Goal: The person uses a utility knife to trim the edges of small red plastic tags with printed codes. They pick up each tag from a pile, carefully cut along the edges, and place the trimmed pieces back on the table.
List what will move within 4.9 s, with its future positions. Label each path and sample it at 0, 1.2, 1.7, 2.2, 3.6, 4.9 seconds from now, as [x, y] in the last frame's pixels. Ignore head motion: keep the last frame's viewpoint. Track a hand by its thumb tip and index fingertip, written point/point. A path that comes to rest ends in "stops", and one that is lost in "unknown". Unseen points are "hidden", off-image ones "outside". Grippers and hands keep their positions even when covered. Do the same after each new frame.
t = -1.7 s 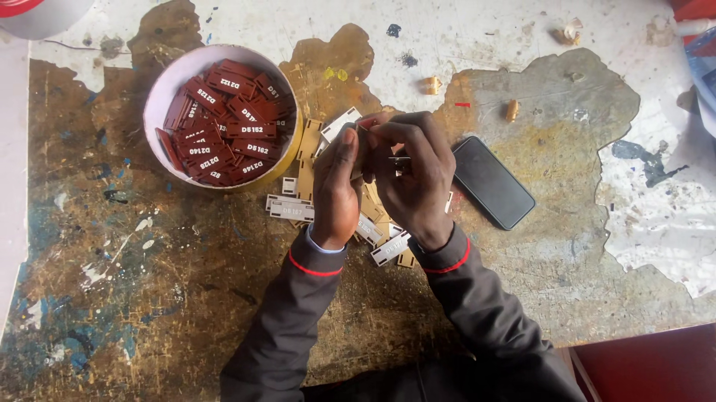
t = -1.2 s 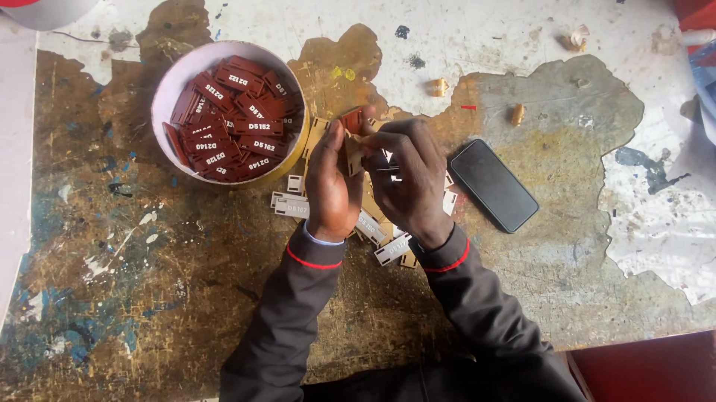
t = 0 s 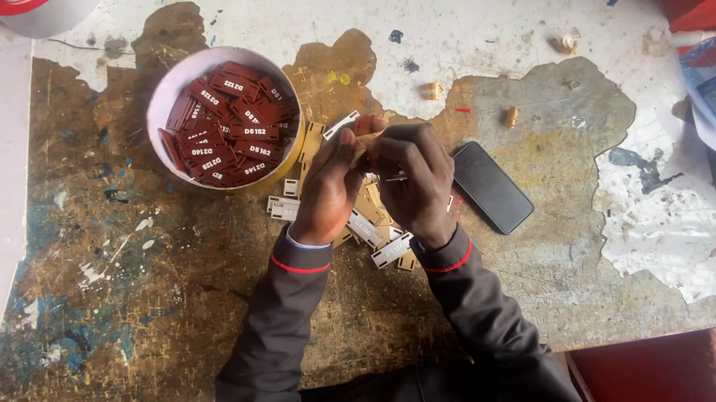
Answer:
teal utility knife: [396, 178] hidden [457, 142] [471, 132] [401, 139] [398, 140]
red plastic tag printed DS 163: [362, 136] [350, 132] [386, 153] [321, 137] [323, 129] [302, 118]
brown backing paper scrap: [367, 142] hidden [470, 115] stops
left hand: [345, 136]/[377, 123] [333, 129]/[363, 131] [370, 142]/[395, 141] [289, 112]/[343, 99] [296, 129]/[321, 103] [316, 151]/[314, 109]
right hand: [372, 143]/[368, 151] [474, 100]/[493, 64] [409, 129]/[408, 131] [426, 114]/[463, 82] [375, 144]/[383, 125] [374, 138]/[381, 127]

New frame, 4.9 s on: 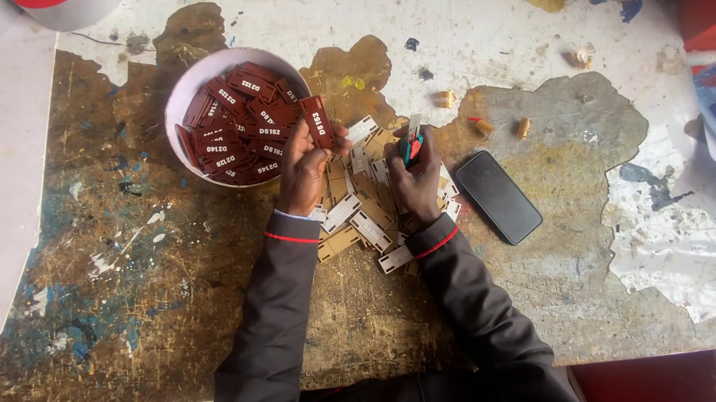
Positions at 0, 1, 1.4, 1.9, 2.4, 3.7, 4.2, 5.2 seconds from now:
teal utility knife: [412, 147] [436, 137] [430, 133] [397, 157] [364, 213] stops
red plastic tag printed DS 163: [318, 122] [197, 112] stops
red plastic tag with white-coated face: [360, 131] [360, 131] [358, 116] [319, 135] [298, 140] stops
brown backing paper scrap: hidden hidden hidden [319, 135] [301, 142] stops
left hand: [330, 154]/[330, 113] [344, 133]/[344, 113] [351, 123]/[361, 109] [305, 132]/[332, 115] [274, 136]/[297, 112] stops
right hand: [387, 144]/[395, 134] [406, 129]/[418, 129] [421, 129]/[422, 115] [392, 151]/[382, 127] [340, 170]/[336, 185] [339, 172]/[326, 184] stops

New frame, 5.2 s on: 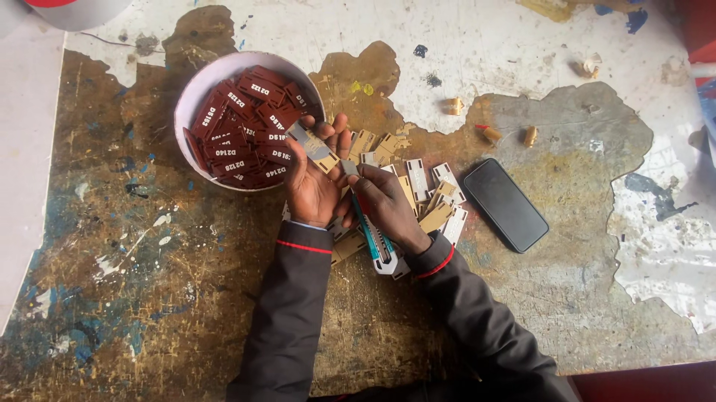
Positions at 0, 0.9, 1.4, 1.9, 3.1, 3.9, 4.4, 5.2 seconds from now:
teal utility knife: [369, 222] [372, 217] [380, 221] [389, 213] [397, 221] [448, 176] [461, 174] [475, 166]
red plastic tag with white-coated face: [313, 146] [327, 150] [340, 152] [324, 148] [360, 165] [343, 157] stops
brown backing paper scrap: [315, 148] [328, 152] [339, 152] [324, 148] [363, 166] [466, 107] [488, 105] [470, 125]
left hand: [287, 142]/[311, 119] [304, 145]/[332, 125] [329, 157]/[348, 131] [315, 152]/[334, 125] [345, 172]/[363, 146] [336, 157]/[352, 128] [338, 156]/[356, 130] [331, 148]/[355, 129]
right hand: [350, 180]/[335, 189] [354, 164]/[348, 192] [359, 167]/[360, 204] [372, 163]/[369, 200] [378, 176]/[381, 183] [448, 120]/[446, 131] [484, 115]/[494, 100] [519, 116]/[538, 103]

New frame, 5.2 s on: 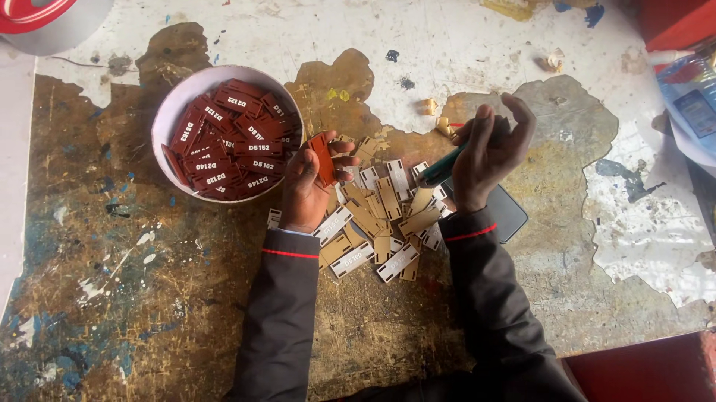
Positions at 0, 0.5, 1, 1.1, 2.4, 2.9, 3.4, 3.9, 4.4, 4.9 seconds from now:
teal utility knife: [450, 162] [405, 146] [384, 197] [380, 203] stops
red plastic tag with white-coated face: [322, 160] [322, 160] [336, 161] [336, 165] stops
left hand: [309, 154]/[332, 134] [328, 155]/[316, 134] [343, 156]/[347, 136] [345, 161]/[345, 138] [347, 163]/[336, 151] stops
right hand: [486, 111]/[503, 98] [384, 152]/[391, 133] [382, 179]/[375, 169] [376, 180]/[370, 172] [362, 184]/[357, 172] [357, 186]/[354, 174] [357, 186]/[354, 176] [355, 186]/[353, 177] [360, 185]/[356, 165] [357, 189]/[352, 169]

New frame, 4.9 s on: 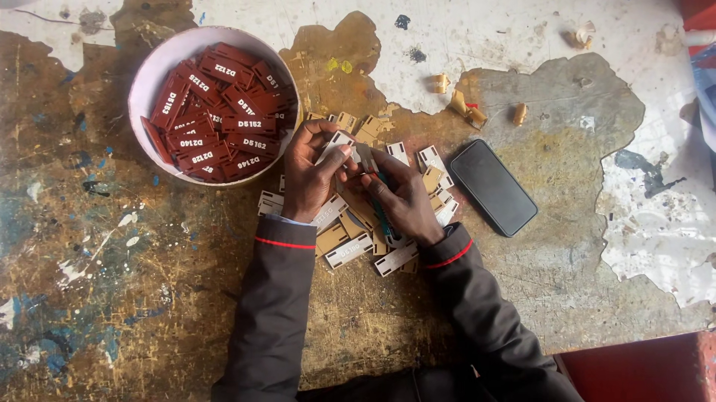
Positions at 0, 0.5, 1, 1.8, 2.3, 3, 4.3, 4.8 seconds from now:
left hand: [348, 147]/[337, 132] [349, 148]/[337, 133] [347, 148]/[337, 134] [347, 148]/[335, 133] [347, 147]/[334, 132] [347, 146]/[334, 133] [353, 147]/[346, 134] [360, 152]/[361, 138]
right hand: [357, 176]/[352, 153] [355, 177]/[349, 153] [357, 177]/[351, 153] [349, 178]/[344, 156] [356, 176]/[350, 154] [350, 179]/[344, 159] [366, 173]/[360, 160] [382, 161]/[371, 157]

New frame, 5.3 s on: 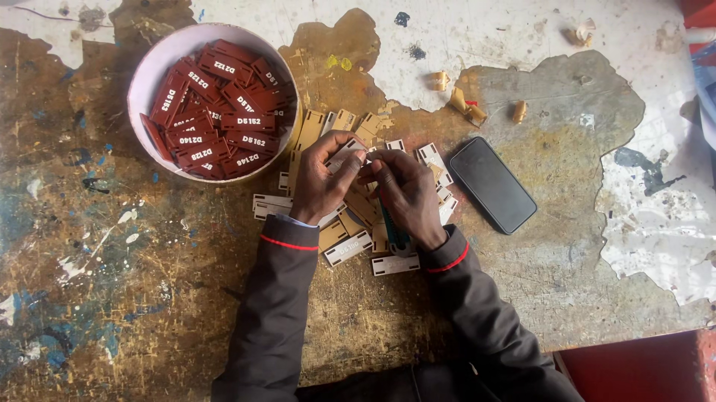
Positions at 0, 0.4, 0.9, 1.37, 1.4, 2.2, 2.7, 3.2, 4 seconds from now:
teal utility knife: [390, 210] [390, 210] [390, 211] [390, 211] [390, 211] [391, 215] [397, 213] [401, 213] [411, 188]
red plastic tag with white-coated face: [346, 155] [345, 155] [346, 155] [346, 156] [346, 155] [345, 158] [349, 157] [353, 157] [368, 162]
left hand: [361, 152]/[363, 145] [362, 151]/[364, 145] [362, 152]/[364, 148] [365, 154]/[366, 151] [365, 154]/[366, 151] [363, 156]/[365, 153] [365, 156]/[369, 146] [366, 155]/[369, 145] [378, 157]/[387, 151]
right hand: [373, 162]/[364, 161] [372, 161]/[364, 160] [373, 163]/[364, 159] [374, 163]/[365, 160] [374, 163]/[365, 160] [371, 167]/[363, 162] [375, 164]/[367, 162] [378, 165]/[372, 163] [387, 158]/[397, 151]

